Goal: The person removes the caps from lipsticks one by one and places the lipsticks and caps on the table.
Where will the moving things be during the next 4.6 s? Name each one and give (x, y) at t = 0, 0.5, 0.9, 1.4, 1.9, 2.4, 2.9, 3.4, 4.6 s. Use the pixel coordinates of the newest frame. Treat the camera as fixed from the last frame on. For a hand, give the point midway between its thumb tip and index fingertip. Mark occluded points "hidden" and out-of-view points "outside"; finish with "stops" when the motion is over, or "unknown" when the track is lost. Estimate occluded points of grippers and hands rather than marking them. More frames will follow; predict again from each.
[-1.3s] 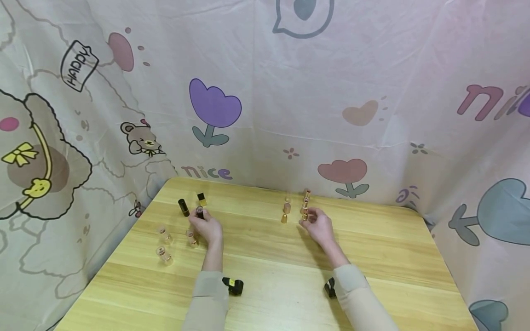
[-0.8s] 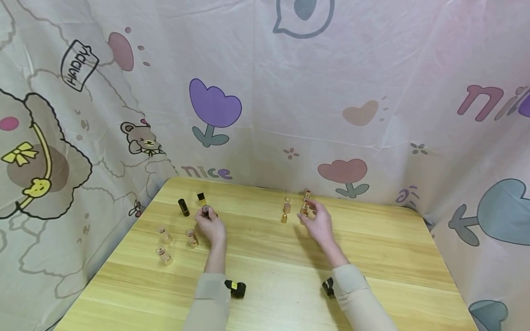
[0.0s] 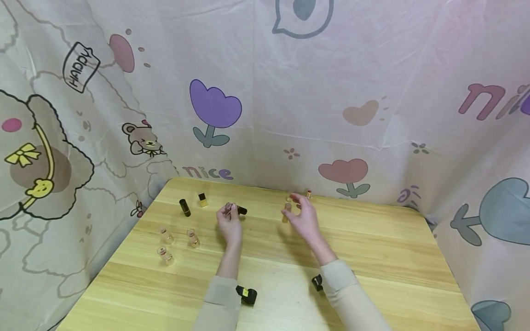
black lipstick with red tip: (242, 211) (254, 211) (262, 213) (268, 216) (269, 217) (271, 216) (273, 217) (278, 217) (310, 215)
smoky translucent lipstick cap: (230, 209) (242, 209) (249, 210) (255, 211) (256, 211) (257, 211) (260, 211) hidden (272, 209)
left hand: (225, 206) (238, 207) (246, 207) (252, 209) stops
right hand: (281, 204) (268, 206) (260, 213) (260, 218) (262, 220) (264, 220) (267, 220) (273, 221) (304, 218)

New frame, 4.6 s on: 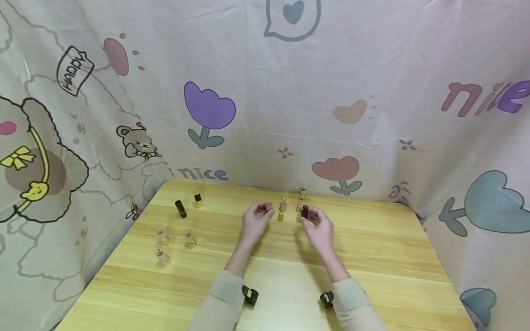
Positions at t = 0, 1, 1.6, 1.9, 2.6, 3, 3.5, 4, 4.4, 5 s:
black lipstick with red tip: (305, 212) (304, 222) (302, 225) stops
smoky translucent lipstick cap: (267, 208) (279, 218) (281, 223) stops
left hand: (266, 209) (277, 222) (278, 227) (279, 228) (278, 228) (272, 226) (252, 216) (211, 217) (186, 225) (185, 231)
right hand: (299, 216) (299, 229) (297, 232) (297, 233) (296, 233) (297, 234) (297, 234) (297, 234) (297, 234) (298, 228)

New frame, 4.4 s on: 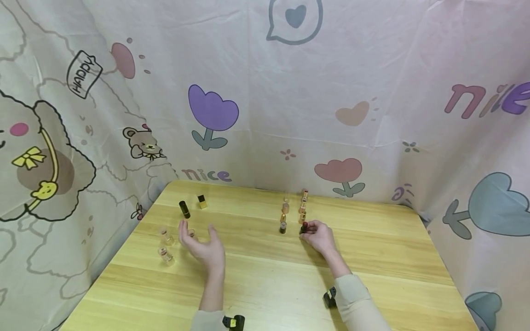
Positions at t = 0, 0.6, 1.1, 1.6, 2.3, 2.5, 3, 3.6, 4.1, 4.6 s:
rose-gold lipstick: (195, 244) (195, 244) (197, 242) (199, 239) (220, 235) (227, 232) (239, 229) (247, 229) (257, 232) (258, 234)
clear pink lipstick cap: (193, 234) (193, 234) (192, 235) (194, 234) (211, 231) (216, 229) (227, 227) (235, 228) (242, 229) (243, 230)
left hand: (190, 225) (189, 231) (187, 235) (189, 235) (203, 228) (209, 226) (219, 226) (227, 226) (234, 226) (237, 227)
right hand: (299, 235) (300, 229) (301, 219) (289, 216) (272, 216) (267, 218) (257, 223) (246, 232) (246, 235) (247, 236)

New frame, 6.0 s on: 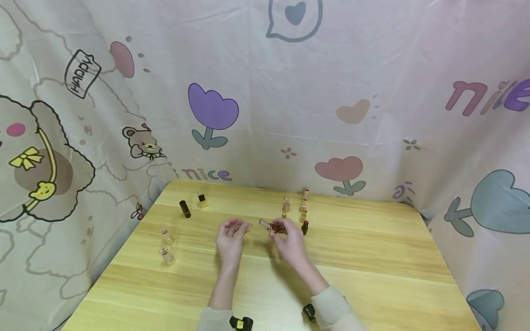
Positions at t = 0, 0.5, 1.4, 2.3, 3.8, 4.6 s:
rose-gold lipstick: (269, 226) (290, 224) (307, 235) (309, 240) stops
clear pink lipstick cap: (243, 227) (253, 219) (269, 224) (280, 235) stops
left hand: (237, 223) (251, 217) (269, 224) (278, 238) (244, 206) (202, 189)
right hand: (266, 230) (282, 226) (300, 239) (303, 245) stops

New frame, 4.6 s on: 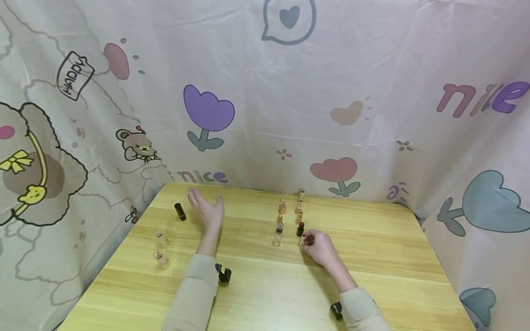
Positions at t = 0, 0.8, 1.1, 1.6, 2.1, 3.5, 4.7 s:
square gold lipstick: hidden hidden hidden hidden hidden (225, 209) (245, 215)
square black and gold lipstick cap: hidden hidden (197, 198) (197, 198) (197, 198) (214, 205) (232, 213)
left hand: (198, 191) (190, 196) (188, 197) (187, 196) (189, 196) (208, 204) (227, 211)
right hand: (298, 247) (297, 247) (297, 244) (298, 230) (290, 218) (259, 209) (240, 216)

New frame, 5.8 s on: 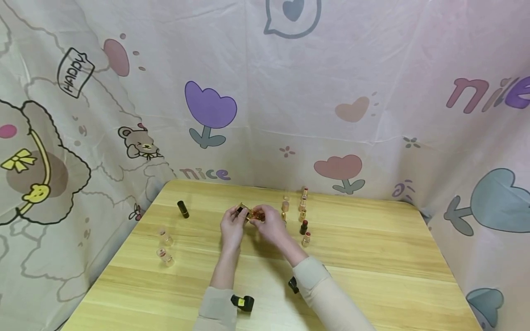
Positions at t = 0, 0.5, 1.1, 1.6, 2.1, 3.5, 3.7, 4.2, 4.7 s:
square gold lipstick: (257, 216) (260, 216) (260, 216) (261, 217) (261, 217) (269, 212) (275, 213) (289, 219) (298, 225)
square black and gold lipstick cap: (242, 210) (245, 209) (246, 210) (246, 212) (245, 211) (232, 205) (236, 207) (248, 216) (259, 227)
left hand: (237, 209) (240, 209) (241, 210) (241, 211) (241, 212) (225, 204) (230, 208) (244, 219) (256, 231)
right hand: (246, 218) (248, 220) (249, 220) (249, 220) (249, 221) (262, 216) (269, 217) (282, 220) (293, 229)

